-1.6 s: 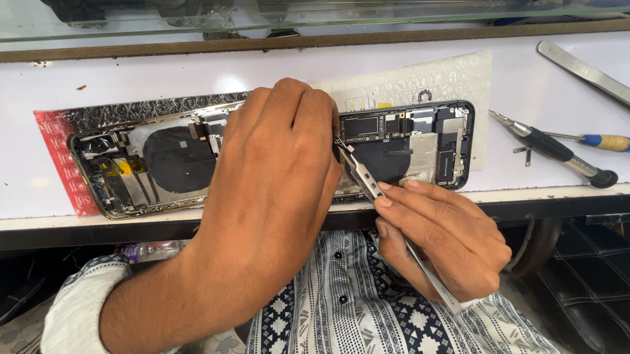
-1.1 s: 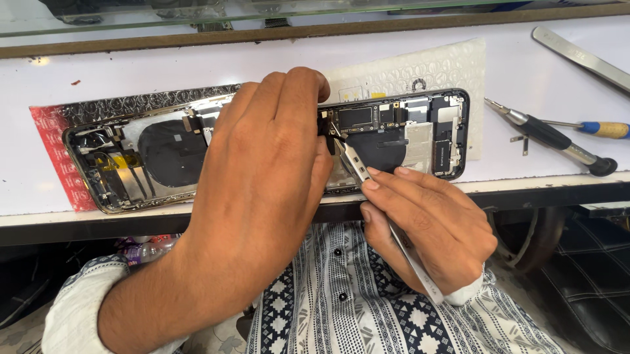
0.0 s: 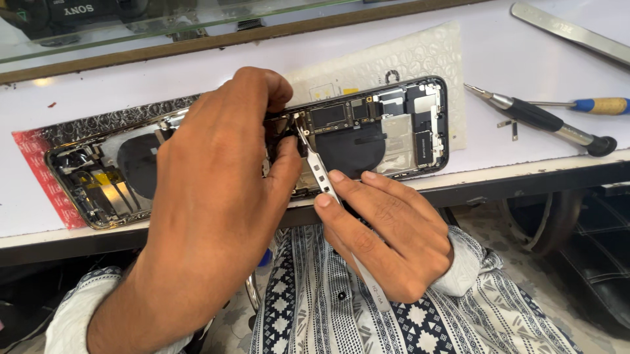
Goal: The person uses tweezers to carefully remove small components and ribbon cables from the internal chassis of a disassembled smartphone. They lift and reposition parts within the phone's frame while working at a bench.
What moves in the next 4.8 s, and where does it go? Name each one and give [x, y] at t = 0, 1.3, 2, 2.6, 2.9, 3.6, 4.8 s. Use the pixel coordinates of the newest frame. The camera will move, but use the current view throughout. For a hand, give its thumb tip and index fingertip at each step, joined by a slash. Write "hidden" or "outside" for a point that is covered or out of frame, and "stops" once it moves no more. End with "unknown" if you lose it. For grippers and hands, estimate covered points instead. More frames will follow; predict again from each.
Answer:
steel tweezers with perforated grip: [344, 214] [376, 226] [376, 228] [370, 222] [370, 223] [373, 224] [360, 219]
left hand: [290, 143]/[274, 96] [270, 153]/[264, 121] [267, 157]/[261, 123] [269, 152]/[270, 115] [274, 156]/[292, 108] [250, 161]/[286, 122] [267, 141]/[271, 90]
right hand: [327, 200]/[325, 190] [346, 215]/[357, 194] [362, 202]/[364, 189] [351, 199]/[353, 182] [349, 201]/[350, 182] [356, 198]/[358, 182] [340, 210]/[343, 185]

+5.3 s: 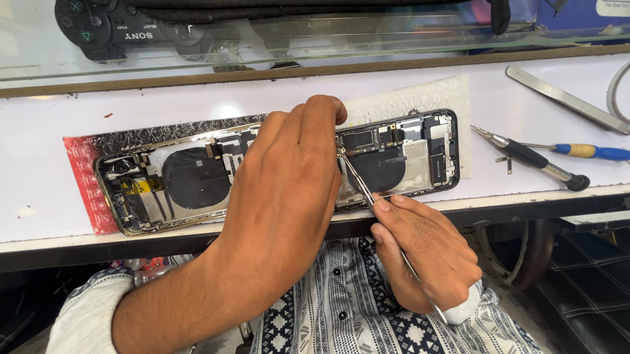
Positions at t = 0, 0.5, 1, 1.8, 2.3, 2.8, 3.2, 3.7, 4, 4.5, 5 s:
steel tweezers with perforated grip: [392, 234] [389, 236] [471, 239] [425, 130] [438, 170] [424, 167] [444, 138] [425, 130] [414, 136] [433, 115] [386, 129]
left hand: [323, 163]/[331, 116] [321, 168]/[330, 115] [327, 182]/[323, 111] [383, 218]/[377, 183] [375, 199]/[374, 177] [380, 205]/[378, 181] [380, 204]/[379, 176] [374, 211]/[375, 183] [382, 224]/[372, 196] [382, 238]/[370, 213] [399, 247]/[372, 226]
right hand: [376, 217]/[381, 200] [370, 221]/[376, 201] [459, 234]/[471, 207] [446, 142]/[438, 118] [451, 189]/[438, 161] [415, 195]/[403, 156] [440, 150]/[422, 119] [402, 134]/[382, 113] [388, 140]/[377, 112] [389, 114]/[379, 89] [375, 129]/[345, 104]

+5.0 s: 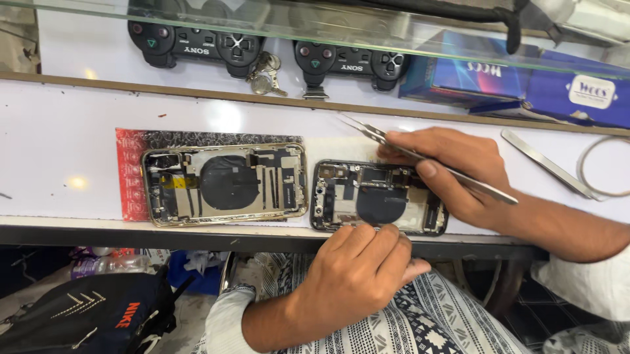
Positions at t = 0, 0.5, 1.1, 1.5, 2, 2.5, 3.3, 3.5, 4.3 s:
steel tweezers with perforated grip: [429, 161] [444, 179] [451, 181] [454, 185] [463, 202] [462, 204] [468, 206] [478, 207] [414, 257]
left hand: [420, 268]/[399, 246] [377, 187]/[324, 152] [371, 189]/[330, 156] [359, 183]/[331, 156] [360, 179]/[340, 154] [370, 177]/[347, 151] [352, 181]/[340, 153] [351, 179]/[341, 152] [365, 185]/[355, 161]
right hand: [419, 160]/[393, 133] [414, 176]/[408, 163] [423, 179]/[416, 159] [420, 180]/[417, 153] [412, 188]/[418, 180] [409, 182]/[418, 184] [409, 186]/[410, 172] [426, 196]/[429, 177] [391, 231]/[398, 212]

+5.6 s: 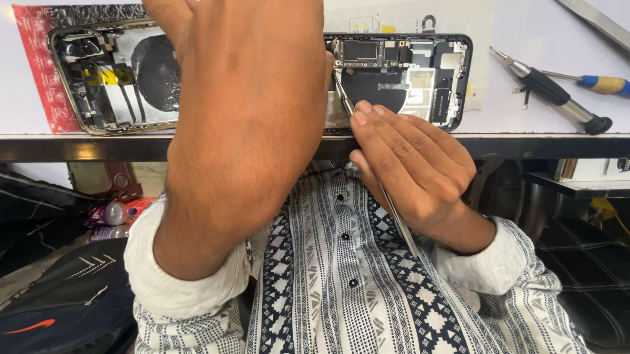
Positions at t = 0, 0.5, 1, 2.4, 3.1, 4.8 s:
steel tweezers with perforated grip: [375, 164] [376, 171] [375, 173] [372, 167] [363, 167] [360, 164]
phone logic board with ribbon cables: [369, 53] [369, 53] [369, 53] [388, 49] [383, 59] hidden
left hand: [304, 63]/[308, 42] [312, 97]/[338, 49] [302, 48]/[308, 50] [351, 64]/[350, 47] [364, 17]/outside unknown

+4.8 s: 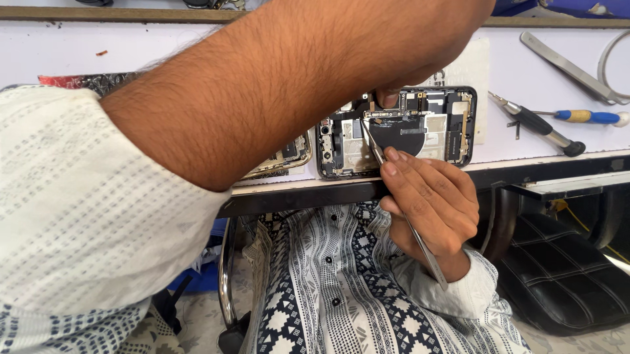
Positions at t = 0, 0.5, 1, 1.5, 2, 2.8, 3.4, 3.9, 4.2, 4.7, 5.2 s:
steel tweezers with perforated grip: [402, 204] [397, 198] [398, 196] [412, 210] [469, 150] [554, 61] [522, 69] stops
phone logic board with ribbon cables: hidden [392, 109] [393, 110] [394, 112] [406, 106] [423, 87] [388, 103] [382, 117] [375, 115] [362, 102] [363, 110]
right hand: [379, 185]/[384, 164] [379, 183]/[382, 163] [381, 181]/[384, 163] [403, 199]/[405, 178] [593, 106]/[598, 103] [519, 86]/[540, 65] [369, 111]/[397, 91] [351, 124]/[375, 84] [348, 118]/[371, 81] [350, 99]/[365, 80] [348, 104]/[367, 91]

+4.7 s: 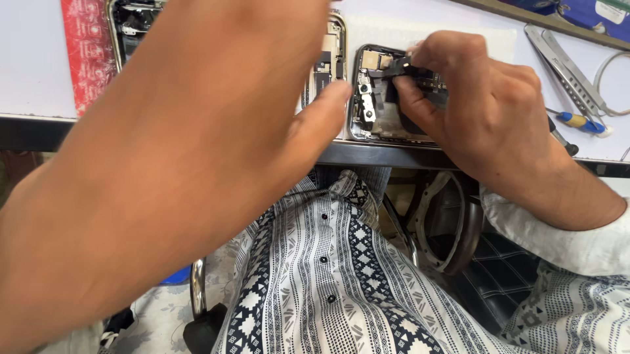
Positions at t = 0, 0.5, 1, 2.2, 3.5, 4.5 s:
phone logic board with ribbon cables: [421, 77] [421, 86] [412, 87] [417, 84] [412, 80] [406, 82]
left hand: [347, 97]/[320, 25] [252, 183]/[228, 85] [390, 203]/[402, 170] [389, 173]/[398, 135] [388, 170]/[400, 131] [387, 169]/[398, 128]
right hand: [399, 74]/[434, 52] [395, 79]/[434, 65] [389, 87]/[429, 77] [389, 86]/[432, 64] [388, 94]/[435, 70] [386, 87]/[427, 66]

